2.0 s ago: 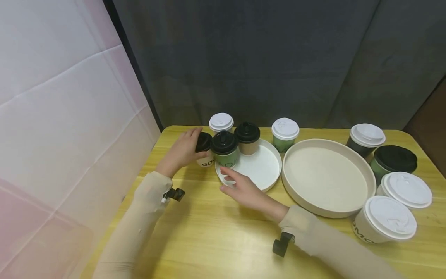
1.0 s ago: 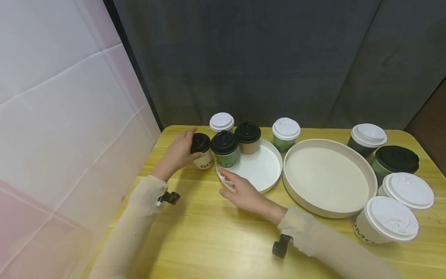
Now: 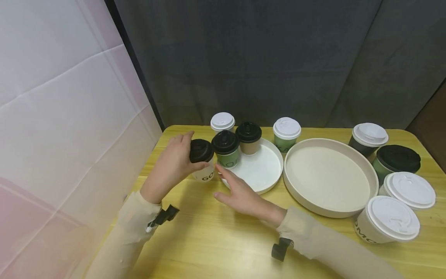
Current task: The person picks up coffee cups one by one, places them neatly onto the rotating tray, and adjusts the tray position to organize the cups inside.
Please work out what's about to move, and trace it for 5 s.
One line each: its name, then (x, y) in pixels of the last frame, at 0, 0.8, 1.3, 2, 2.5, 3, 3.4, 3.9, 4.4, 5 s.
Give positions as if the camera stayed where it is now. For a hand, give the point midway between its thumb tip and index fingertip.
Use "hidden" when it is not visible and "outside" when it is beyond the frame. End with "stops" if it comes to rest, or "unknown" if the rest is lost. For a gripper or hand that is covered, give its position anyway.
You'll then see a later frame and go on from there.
white paper cup with black lid: (202, 160) (216, 164) (227, 164) (236, 166) (238, 166) (240, 169) stops
left hand: (191, 148) (206, 153) (218, 154) (228, 155) (230, 156) (231, 160) stops
right hand: (206, 177) (216, 172) (226, 170) (237, 171) (239, 172) stops

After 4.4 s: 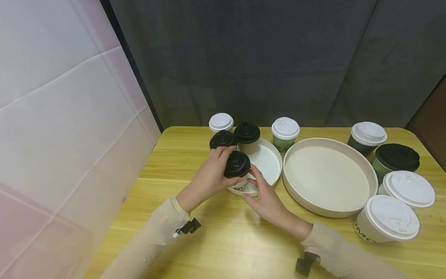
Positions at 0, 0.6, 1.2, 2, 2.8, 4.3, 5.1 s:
white paper cup with black lid: (237, 170) (237, 171) (237, 171) (237, 171) (234, 170) (225, 161) (224, 155)
green paper cup with black lid: (223, 142) (223, 142) (223, 142) (223, 142) (224, 145) (232, 138) (240, 136)
brown paper cup with black lid: (247, 137) (247, 137) (247, 137) (247, 137) (248, 137) (259, 141) (265, 145)
left hand: (229, 162) (228, 162) (235, 163) (258, 202) (258, 211) (238, 207) (226, 200)
right hand: (236, 177) (239, 176) (249, 166) (261, 178) unknown

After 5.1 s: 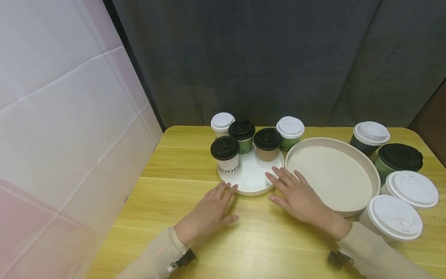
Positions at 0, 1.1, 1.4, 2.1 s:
left hand: (228, 199) (217, 176) (213, 149) (217, 117)
right hand: (258, 185) (251, 181) (242, 171) (227, 136)

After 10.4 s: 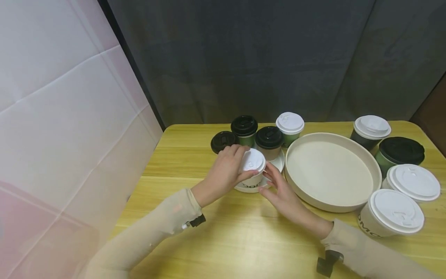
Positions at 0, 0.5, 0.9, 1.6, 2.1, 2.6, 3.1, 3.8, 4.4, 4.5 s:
left hand: (243, 160) (242, 160) (242, 160) (256, 167) (265, 184) (290, 197) (318, 203) (345, 223) (351, 227) (351, 227)
right hand: (251, 172) (251, 173) (254, 172) (269, 171) (280, 180) (301, 180) (338, 194) (373, 216) stops

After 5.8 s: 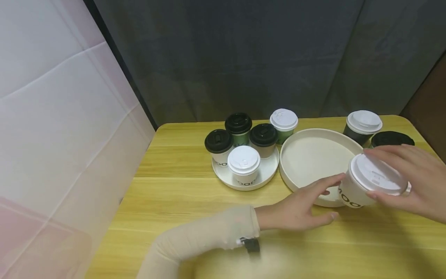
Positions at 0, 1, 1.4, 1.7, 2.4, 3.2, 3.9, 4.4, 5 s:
white paper cup with white lid: (369, 181) (318, 157) (310, 161) (307, 163) (304, 165) (306, 165) (306, 165) (305, 166) (301, 161)
left hand: (329, 193) (291, 168) (287, 170) (284, 173) (281, 176) (277, 179) (304, 210) (305, 215) (296, 210)
right hand: (353, 174) (305, 151) (298, 154) (295, 157) (291, 160) (295, 158) (325, 185) (323, 202) (321, 202)

